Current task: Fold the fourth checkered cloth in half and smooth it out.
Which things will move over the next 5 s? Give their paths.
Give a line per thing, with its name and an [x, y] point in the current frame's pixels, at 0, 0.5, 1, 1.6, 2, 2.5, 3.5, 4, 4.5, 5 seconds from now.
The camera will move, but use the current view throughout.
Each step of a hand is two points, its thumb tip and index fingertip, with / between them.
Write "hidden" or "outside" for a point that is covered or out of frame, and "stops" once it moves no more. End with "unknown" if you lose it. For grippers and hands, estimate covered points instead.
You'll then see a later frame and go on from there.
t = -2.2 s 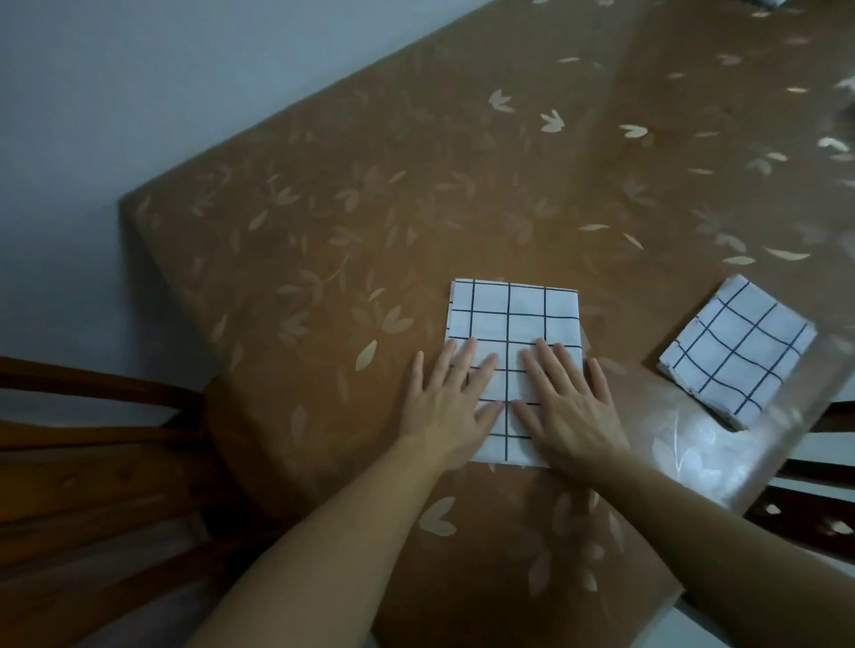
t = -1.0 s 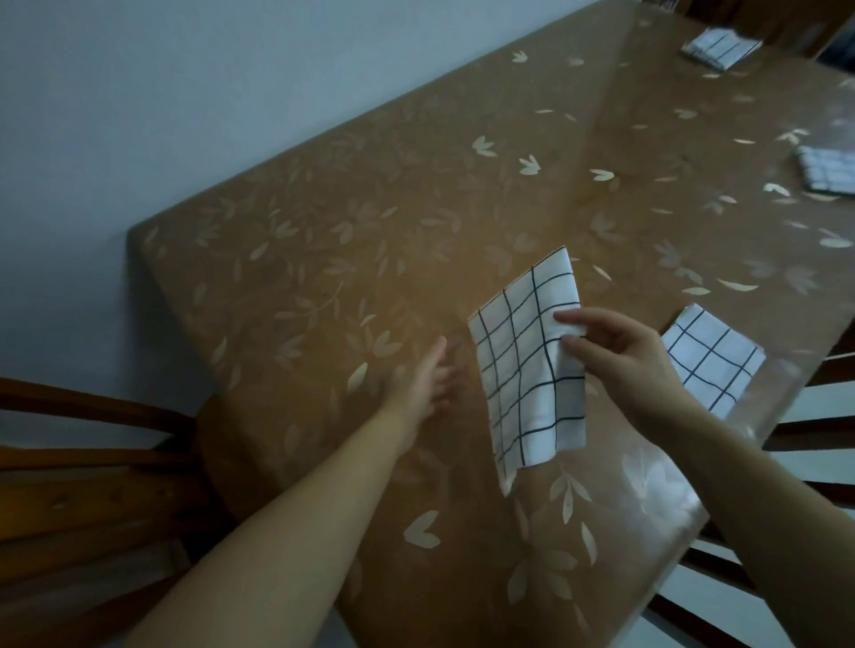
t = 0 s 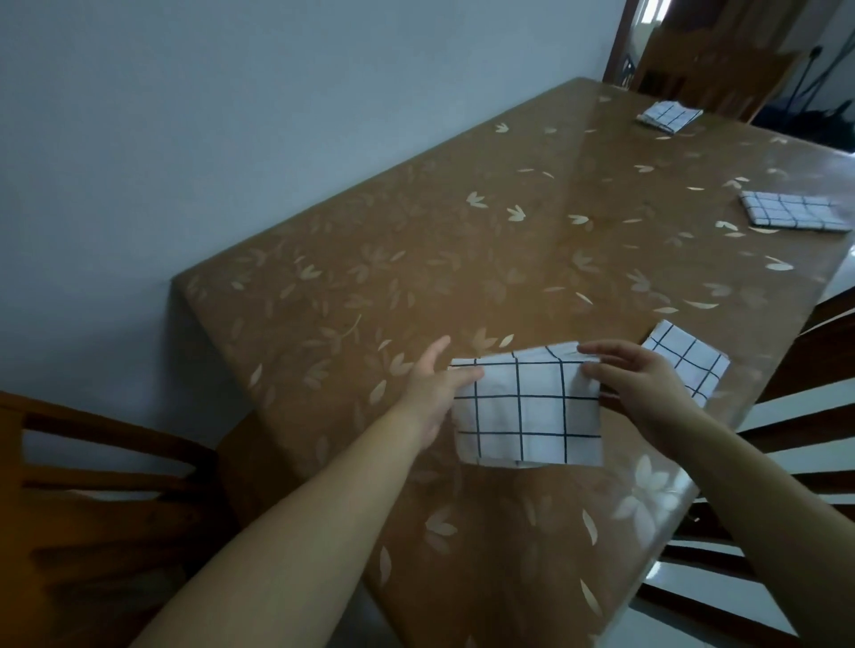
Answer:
white checkered cloth: [526, 408] [515, 394] [494, 429] [511, 442] [516, 446] [533, 397] [405, 393] [363, 442] [303, 370] [295, 371]
left hand: [484, 370]/[454, 337] [456, 386]/[456, 383] [517, 386]/[509, 384] [516, 350]/[529, 358] [501, 323]/[525, 338] [485, 373]/[431, 408] [358, 427]/[365, 416] [304, 444]/[316, 430] [233, 381]/[244, 383] [239, 391]/[241, 376]
right hand: [582, 367]/[574, 352] [582, 379]/[578, 381] [540, 393]/[542, 394] [536, 365]/[536, 385] [536, 365]/[539, 394] [565, 322]/[554, 342] [482, 411]/[475, 404] [413, 457]/[411, 460] [330, 403]/[334, 401] [310, 407]/[315, 405]

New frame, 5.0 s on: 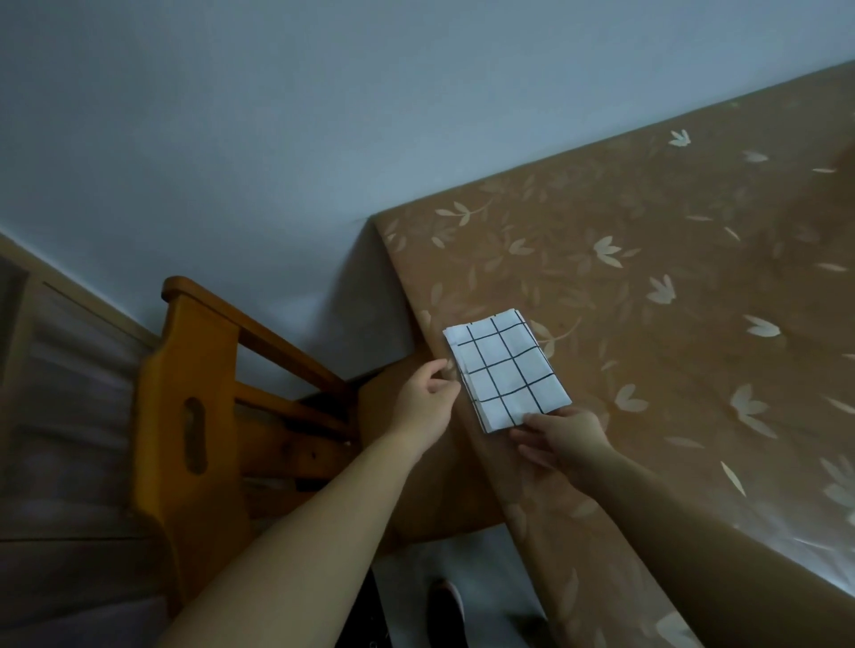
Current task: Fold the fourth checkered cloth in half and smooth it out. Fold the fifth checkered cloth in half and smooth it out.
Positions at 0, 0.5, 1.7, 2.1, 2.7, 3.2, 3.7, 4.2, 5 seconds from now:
white checkered cloth: [506, 370] [508, 370] [508, 370] [508, 370] [506, 360] [504, 358] [491, 346] stops
left hand: [454, 381]/[450, 359] [451, 386]/[444, 362] [522, 461]/[479, 394] [501, 443]/[481, 430] [503, 415]/[494, 418] [491, 412]/[487, 413] [527, 433]/[504, 407] [792, 507]/[716, 439] outside
right hand: [522, 420]/[525, 418] [534, 424]/[533, 429] [634, 444]/[657, 364] [587, 419]/[588, 413] [581, 392]/[575, 395] [582, 395]/[573, 396] [628, 380]/[622, 357] outside outside

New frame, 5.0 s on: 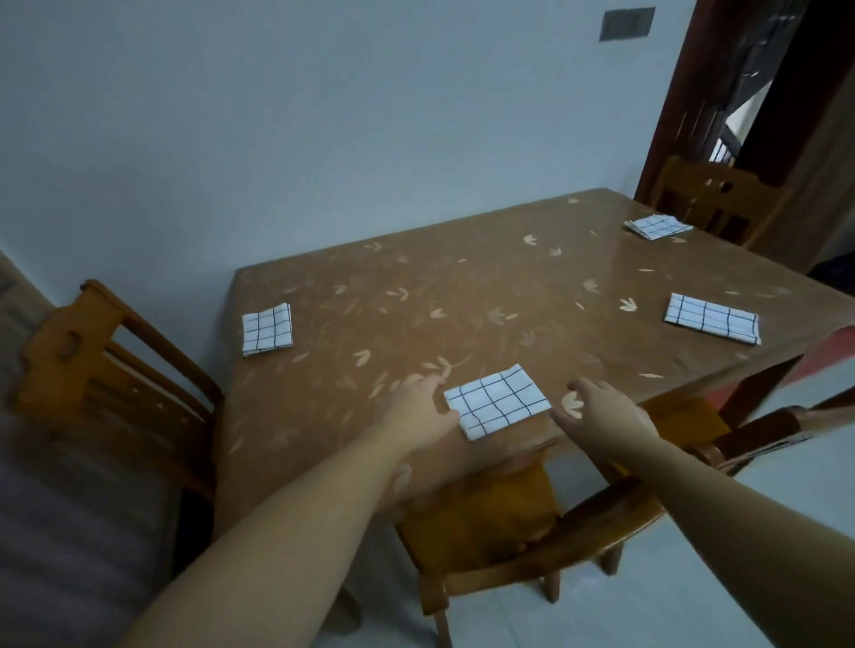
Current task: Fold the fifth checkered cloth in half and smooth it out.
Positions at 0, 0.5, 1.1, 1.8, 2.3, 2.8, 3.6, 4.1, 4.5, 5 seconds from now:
white checkered cloth: [496, 401] [496, 401] [490, 405] [471, 413] stops
white checkered cloth: [713, 318] [713, 318] [713, 318] [713, 318] [713, 318] [713, 318] [713, 318] [713, 318] [709, 323] [691, 329]
left hand: [457, 410]/[444, 378] [467, 409]/[443, 395] [467, 429]/[454, 426] [441, 441]/[429, 433] [447, 425]/[432, 412] [655, 328]/[630, 307] [790, 313]/[756, 303] [724, 306]/[719, 311] [690, 314]/[675, 313] [678, 338]/[675, 343]
right hand: [543, 403]/[566, 382] [532, 388]/[545, 373] [537, 390]/[537, 395] [521, 400]/[516, 407] [519, 389]/[525, 392] [728, 319]/[727, 307] outside/[847, 295] [778, 304]/[772, 309] [755, 314]/[765, 314] [724, 302]/[719, 299]

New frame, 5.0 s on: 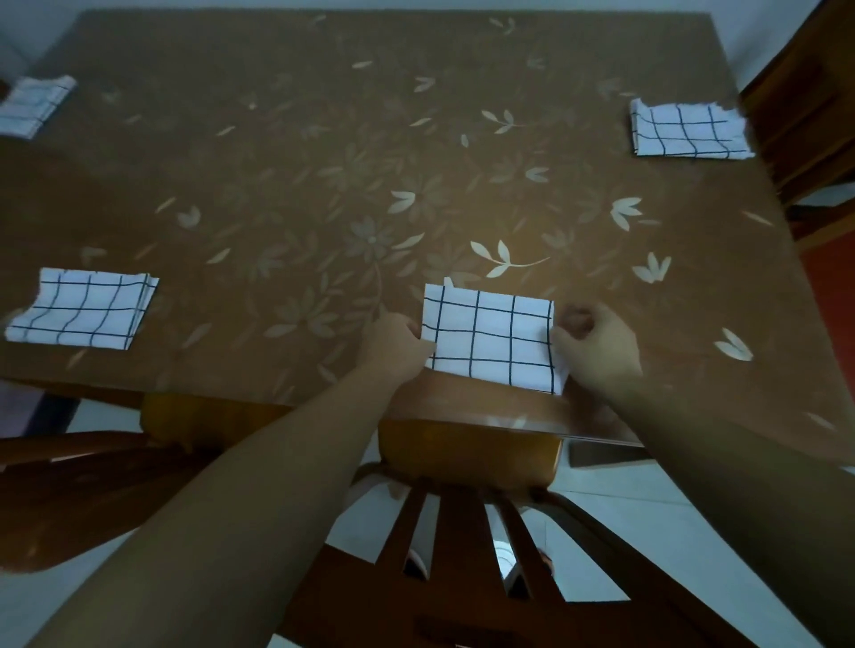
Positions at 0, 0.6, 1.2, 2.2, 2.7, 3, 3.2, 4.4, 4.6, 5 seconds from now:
white checkered cloth: [492, 338] [510, 363] [493, 351] [486, 359] stops
left hand: [432, 343]/[423, 348] [445, 357]/[436, 348] [427, 358]/[422, 341] [424, 384]/[425, 341] [426, 392]/[423, 340] [422, 391]/[421, 338] [424, 390]/[422, 338] outside outside outside
right hand: [553, 325]/[565, 315] [563, 388]/[580, 425] [550, 386]/[555, 371] [518, 387]/[519, 344] [516, 396]/[535, 361] [523, 388]/[537, 355] [520, 391]/[537, 355] outside outside outside

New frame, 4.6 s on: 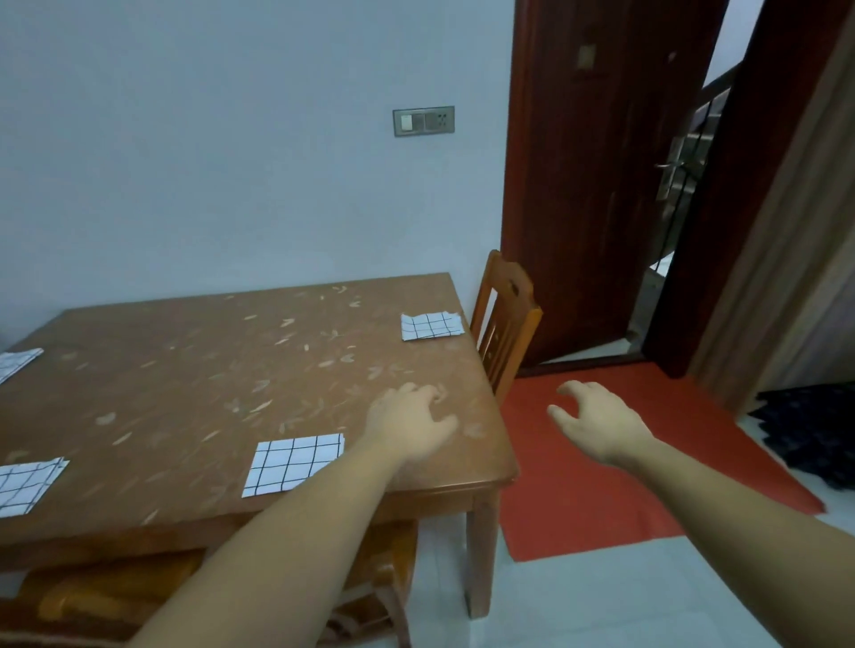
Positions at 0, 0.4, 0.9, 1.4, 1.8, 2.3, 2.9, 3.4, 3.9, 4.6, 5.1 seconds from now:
left hand: [454, 415]/[442, 394] [511, 345]/[494, 337] [504, 294]/[485, 292] [459, 291]/[439, 292] [429, 293]/[410, 300] [437, 311]/[426, 320] [443, 332]/[426, 332] [433, 319]/[425, 330] [422, 325]/[406, 332] [450, 326]/[417, 330] [441, 330]/[430, 344]
right hand: [548, 403]/[557, 388] [564, 325]/[569, 318] [549, 266]/[543, 263] [480, 261]/[471, 258] [440, 263]/[433, 267] [422, 300]/[407, 304] [410, 323]/[400, 328] [410, 309]/[412, 311] [435, 310]/[433, 311] [440, 313]/[416, 317] [432, 308]/[434, 307]

